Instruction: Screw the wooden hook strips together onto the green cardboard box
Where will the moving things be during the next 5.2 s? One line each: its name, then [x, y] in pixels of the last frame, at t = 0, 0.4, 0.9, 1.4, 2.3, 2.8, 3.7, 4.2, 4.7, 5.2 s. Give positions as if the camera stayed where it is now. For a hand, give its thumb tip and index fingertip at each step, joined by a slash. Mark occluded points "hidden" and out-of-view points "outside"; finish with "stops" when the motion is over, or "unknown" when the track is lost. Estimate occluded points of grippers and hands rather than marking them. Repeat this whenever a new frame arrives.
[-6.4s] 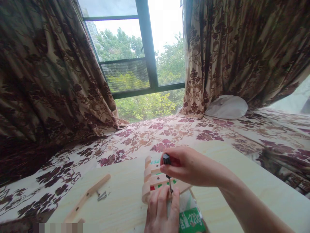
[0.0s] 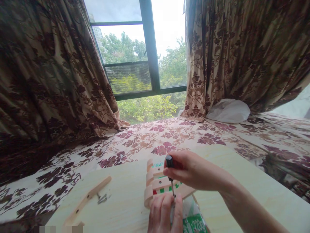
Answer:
screwdriver with black and red handle: [170, 174] [171, 177] [171, 175] [171, 176] [172, 175] [174, 175] [173, 180] [172, 179] [172, 179] [173, 175]
right hand: [166, 172]/[175, 174] [164, 172]/[173, 173] [165, 174]/[174, 173] [166, 171]/[175, 171] [167, 169]/[178, 170] [171, 172]/[177, 169] [176, 177]/[177, 180] [178, 176]/[179, 181] [177, 175]/[177, 179] [177, 173]/[176, 174]

